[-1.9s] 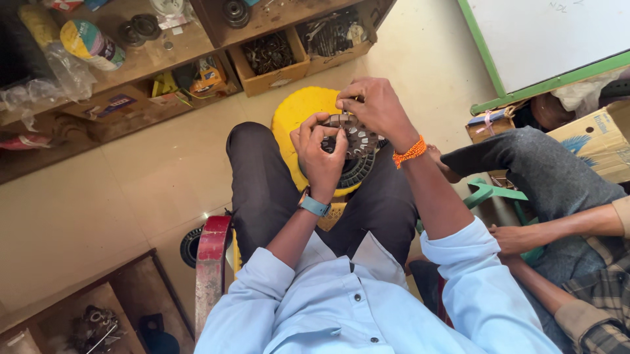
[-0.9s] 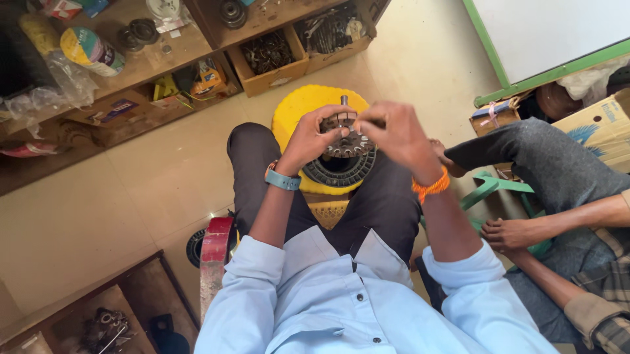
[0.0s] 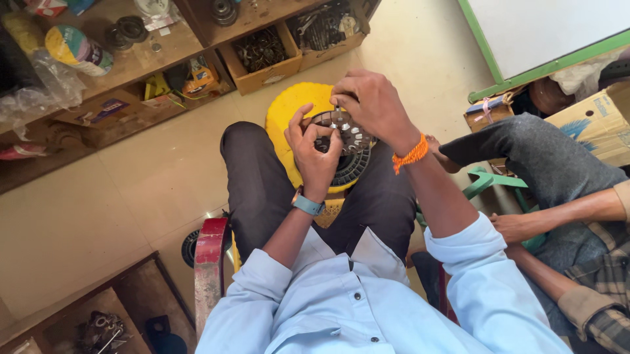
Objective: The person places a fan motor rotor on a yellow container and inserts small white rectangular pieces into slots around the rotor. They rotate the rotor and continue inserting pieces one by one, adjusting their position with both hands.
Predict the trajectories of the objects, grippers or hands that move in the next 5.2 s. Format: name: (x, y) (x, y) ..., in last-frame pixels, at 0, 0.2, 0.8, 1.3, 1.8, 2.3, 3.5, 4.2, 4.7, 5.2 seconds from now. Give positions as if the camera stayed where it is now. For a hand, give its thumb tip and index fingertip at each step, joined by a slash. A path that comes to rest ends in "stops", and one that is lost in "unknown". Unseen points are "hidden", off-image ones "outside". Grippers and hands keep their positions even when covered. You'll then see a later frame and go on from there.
left hand: (336, 134)/(331, 136) (337, 133)/(331, 137) (335, 131)/(321, 107) (335, 135)/(330, 90) (341, 141)/(333, 114) (336, 141)/(347, 115) (348, 148)/(342, 145) (350, 146)/(348, 118) (350, 148)/(359, 128) (353, 143)/(360, 123)
right hand: (338, 99)/(339, 94) (332, 95)/(334, 89) (352, 98)/(353, 94) (368, 93)/(365, 103) (366, 121)/(365, 118) (359, 165)/(357, 160) (365, 143)/(363, 139) (373, 122)/(373, 120) (388, 139)/(388, 136) (372, 143)/(371, 137)

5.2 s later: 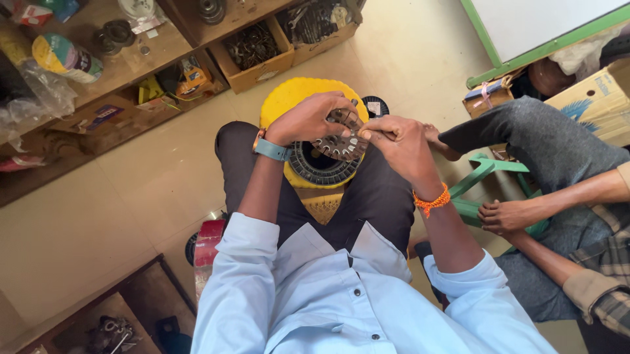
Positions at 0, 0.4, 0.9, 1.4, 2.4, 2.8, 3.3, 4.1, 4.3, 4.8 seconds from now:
left hand: (347, 136)/(354, 115) (345, 138)/(358, 111) (343, 136)/(338, 136) (342, 134)/(338, 132) (344, 132)/(359, 115) (343, 129)/(357, 109) (348, 138)/(342, 135) (342, 139)/(335, 137) (341, 139)/(336, 136) (354, 145)/(361, 125)
right hand: (367, 135)/(365, 129) (345, 156)/(344, 150) (354, 124)/(354, 118) (359, 102)/(361, 103) (375, 127)/(376, 125) (349, 150)/(351, 147) (364, 124)/(367, 121) (356, 103)/(358, 106) (360, 109)/(361, 110) (380, 127)/(381, 127)

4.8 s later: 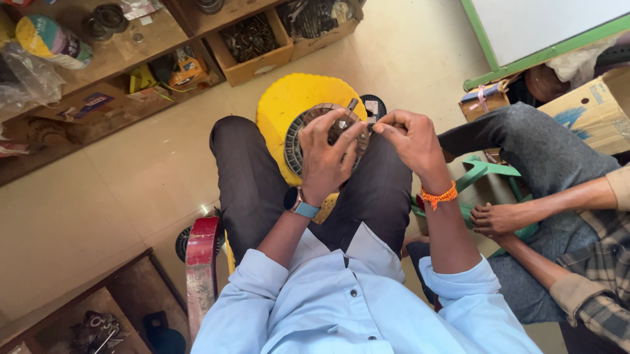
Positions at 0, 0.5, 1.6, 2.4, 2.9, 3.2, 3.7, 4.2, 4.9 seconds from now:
left hand: (352, 144)/(361, 124) (363, 139)/(363, 122) (344, 133)/(337, 135) (341, 133)/(362, 89) (344, 130)/(359, 106) (342, 154)/(348, 136) (342, 131)/(336, 131) (340, 131)/(334, 102) (342, 134)/(359, 108)
right hand: (379, 127)/(380, 127) (375, 127)/(375, 122) (360, 104)/(363, 104) (378, 118)/(380, 119) (348, 148)/(350, 144) (351, 164)/(351, 158) (363, 100)/(363, 98) (368, 107)/(368, 106) (384, 138)/(381, 135)

